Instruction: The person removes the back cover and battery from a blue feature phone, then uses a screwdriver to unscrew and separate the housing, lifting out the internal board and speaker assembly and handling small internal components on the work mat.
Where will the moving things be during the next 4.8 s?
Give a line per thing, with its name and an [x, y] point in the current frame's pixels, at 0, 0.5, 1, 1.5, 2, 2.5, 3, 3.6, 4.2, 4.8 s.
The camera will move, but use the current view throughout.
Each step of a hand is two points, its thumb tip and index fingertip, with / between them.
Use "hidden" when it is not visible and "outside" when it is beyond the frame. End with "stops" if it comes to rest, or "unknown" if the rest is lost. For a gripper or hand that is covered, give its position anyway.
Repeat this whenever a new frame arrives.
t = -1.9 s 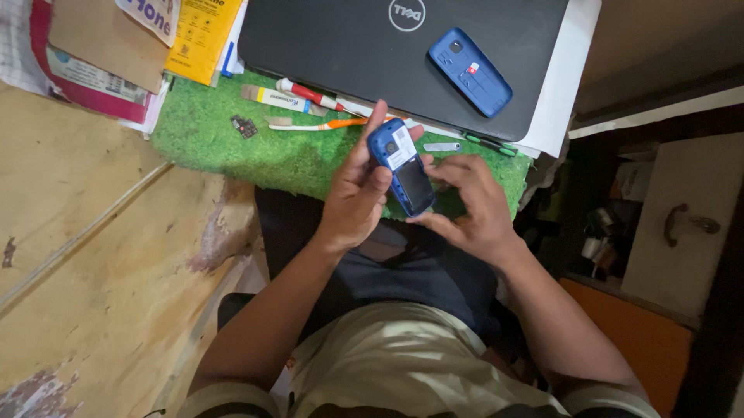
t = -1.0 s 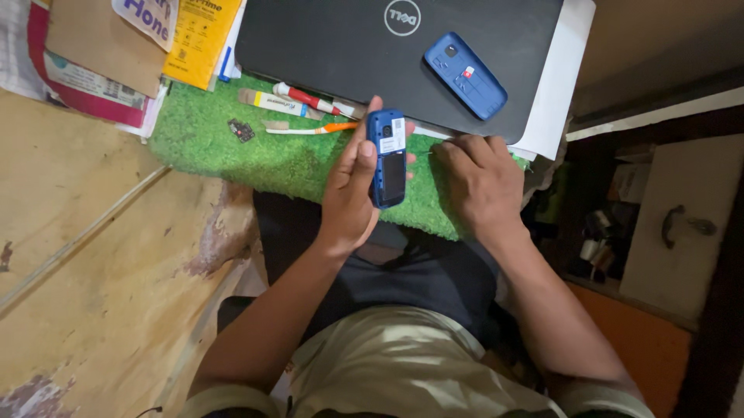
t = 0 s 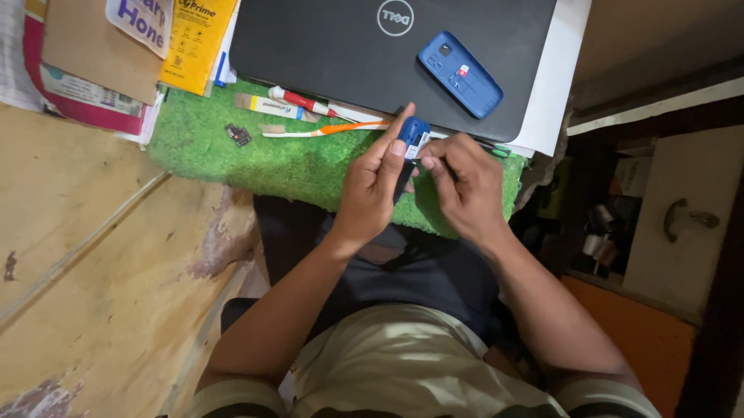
blue feature phone body: [408, 154] [404, 154] [404, 151] [395, 144] [380, 136] [370, 141] [385, 142] [403, 149] [414, 159] [413, 166]
blue phone front housing with keypad: hidden hidden hidden hidden hidden hidden [390, 142] [406, 146] [417, 158] [416, 165]
flat phone battery: [405, 179] [402, 177] [405, 172] [407, 167] [409, 162] [417, 167] [417, 167] hidden hidden hidden
small metal prying blade: [418, 160] [416, 161] [417, 161] [408, 154] [421, 153] [436, 151] [450, 150] stops
left hand: [400, 144]/[411, 106] [398, 143]/[407, 105] [410, 159]/[410, 106] [401, 156]/[405, 103] [381, 124]/[385, 88] [345, 124]/[370, 88] [386, 134]/[359, 77] [391, 155]/[380, 89] [417, 180]/[408, 126] [386, 169]/[392, 131]
right hand: [427, 158]/[425, 156] [425, 166]/[421, 155] [424, 162]/[423, 156] [430, 167]/[414, 151] [431, 169]/[440, 159] [450, 170]/[439, 152] [410, 200]/[417, 154] [439, 172]/[422, 152] [427, 197]/[426, 152] [423, 202]/[422, 148]

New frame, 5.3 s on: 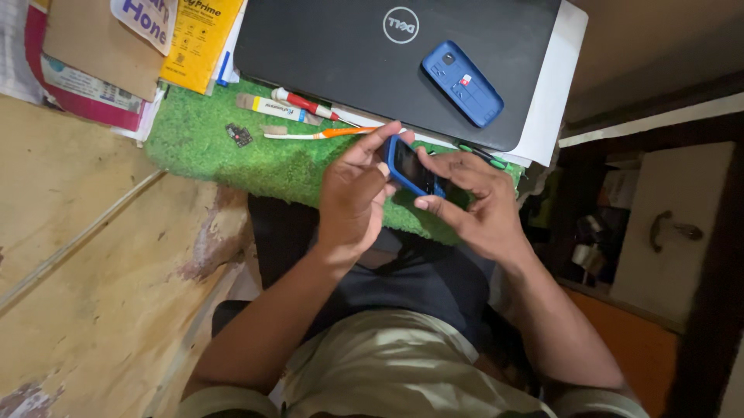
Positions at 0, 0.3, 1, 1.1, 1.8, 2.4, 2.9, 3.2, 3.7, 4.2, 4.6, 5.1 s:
blue feature phone body: [412, 170] [407, 172] [406, 163] [405, 163] [396, 161] [401, 157] [396, 154] [396, 155] [394, 154] [384, 155] [383, 160] [389, 161]
blue phone front housing with keypad: [415, 168] [410, 171] [412, 161] [410, 161] [402, 158] [407, 155] [403, 152] [402, 153] [400, 152] [386, 152] [385, 157] [393, 157]
left hand: [389, 166]/[398, 126] [390, 170]/[391, 127] [418, 195]/[394, 105] [418, 198]/[392, 105] [411, 194]/[377, 98] [426, 208]/[375, 99] [416, 207]/[371, 98] [416, 207]/[368, 98] [416, 208]/[364, 100] [408, 190]/[339, 106] [403, 192]/[339, 123] [404, 190]/[354, 111]

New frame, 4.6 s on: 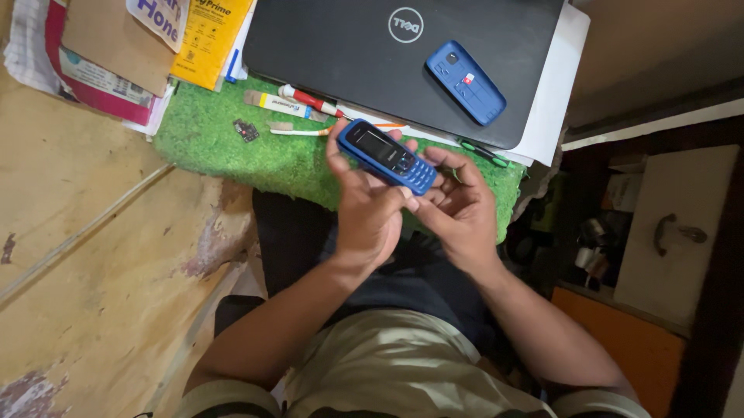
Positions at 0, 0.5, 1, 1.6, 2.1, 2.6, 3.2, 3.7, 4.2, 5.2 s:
blue feature phone body: [386, 159] [392, 159] [398, 164] [397, 160] [399, 200] [417, 170] [409, 170] [401, 166] stops
blue phone front housing with keypad: [388, 156] [397, 156] [411, 159] [418, 156] [414, 204] [430, 173] [411, 178] [396, 171] stops
left hand: [406, 191]/[343, 122] [407, 189]/[358, 110] [405, 189]/[382, 114] [411, 184]/[385, 108] [404, 179]/[428, 169] [426, 200]/[429, 141] [412, 185]/[419, 136] [398, 178]/[407, 154] [397, 180]/[409, 159] [398, 181]/[409, 160]
right hand: [415, 204]/[430, 153] [420, 197]/[427, 151] [423, 201]/[427, 155] [427, 197]/[426, 155] [438, 194]/[430, 160] [450, 166]/[446, 132] [483, 156]/[482, 144] [468, 169]/[471, 165] [471, 165]/[459, 158] [460, 171]/[456, 159]

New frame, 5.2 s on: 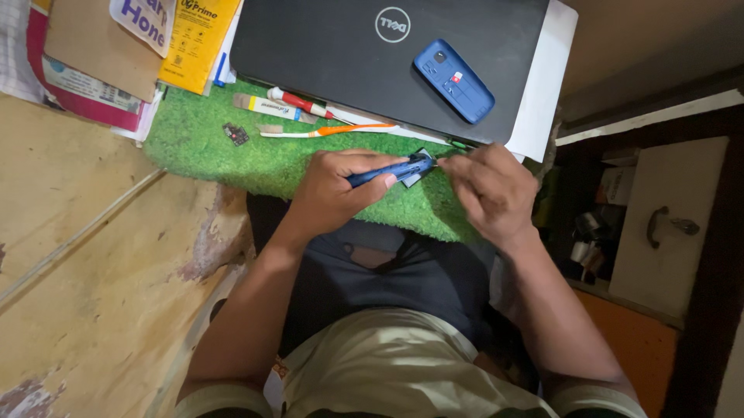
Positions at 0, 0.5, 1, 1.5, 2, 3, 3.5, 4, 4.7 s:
blue feature phone body: [394, 170] [394, 167] [394, 171] [396, 172] [393, 161] [378, 178] [363, 158] [334, 142] [414, 189]
blue phone front housing with keypad: [391, 174] [390, 172] [390, 176] [388, 171] [381, 156] [410, 162] [447, 116] [404, 157] [398, 148]
left hand: [391, 181]/[401, 159] [393, 179]/[402, 156] [394, 184]/[403, 161] [392, 183]/[400, 157] [384, 164]/[390, 146] [367, 153]/[388, 165] [360, 163]/[360, 156] [334, 136]/[330, 132] [422, 197]/[421, 163]
right hand: [452, 170]/[448, 157] [444, 174]/[442, 166] [448, 174]/[444, 162] [436, 168]/[436, 166] [449, 162]/[450, 153] [431, 185]/[443, 132] [473, 145]/[447, 141] [437, 170]/[430, 154] [441, 184]/[431, 175]

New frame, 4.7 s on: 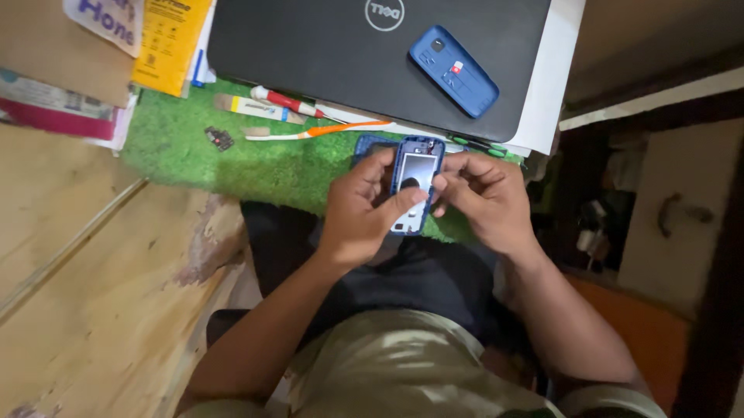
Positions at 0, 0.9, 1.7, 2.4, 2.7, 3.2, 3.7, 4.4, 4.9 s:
blue feature phone body: [414, 186] [424, 197] [380, 186] [395, 195] [403, 207] [410, 211] [414, 217] [415, 220] [418, 224]
small metal prying blade: hidden hidden [441, 153] [441, 153] [439, 159] [438, 177] [432, 185] [436, 184] [441, 193]
left hand: [422, 194]/[420, 158] [425, 213]/[439, 169] [401, 198]/[389, 153] [403, 222]/[392, 174] [419, 224]/[401, 184] [424, 221]/[407, 187] [423, 235]/[417, 187] [423, 239]/[416, 192] [424, 244]/[421, 200]
right hand: [442, 179]/[431, 169] [448, 191]/[439, 188] [498, 161]/[497, 160] [461, 184]/[446, 155] [457, 185]/[442, 158] [453, 187]/[449, 175] [455, 197]/[443, 183] [460, 194]/[447, 182] [469, 204]/[449, 186]

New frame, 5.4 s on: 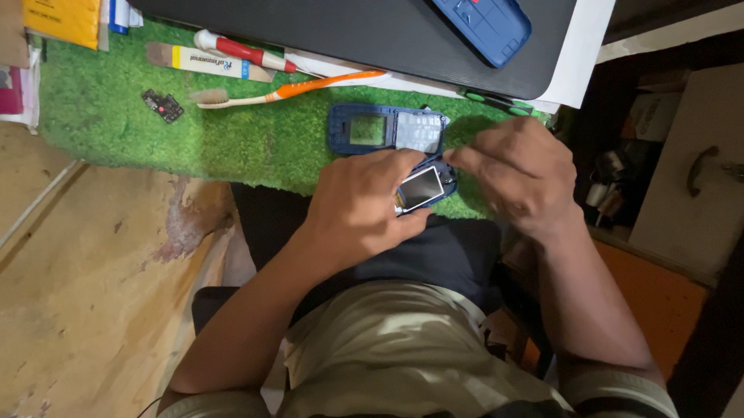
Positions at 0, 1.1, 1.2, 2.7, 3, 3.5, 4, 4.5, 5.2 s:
blue feature phone body: [416, 190] [421, 197] [422, 197] [442, 180] [442, 177] [434, 172] [434, 179] stops
small metal prying blade: [441, 158] hidden hidden hidden hidden hidden [470, 139] [468, 147] [462, 141]
left hand: [428, 214]/[423, 161] [427, 220]/[426, 166] [427, 219]/[428, 168] [420, 172]/[428, 162] [421, 168]/[425, 164] [417, 164]/[418, 155] [418, 173]/[421, 168] [417, 180]/[426, 170] [416, 174]/[420, 171]
right hand: [455, 156]/[451, 152] [466, 164]/[461, 155] [467, 167]/[461, 159] [478, 155]/[454, 142] [481, 155]/[454, 138] [515, 115]/[498, 99] [488, 146]/[486, 133] [480, 140]/[474, 136] [478, 145]/[476, 134]

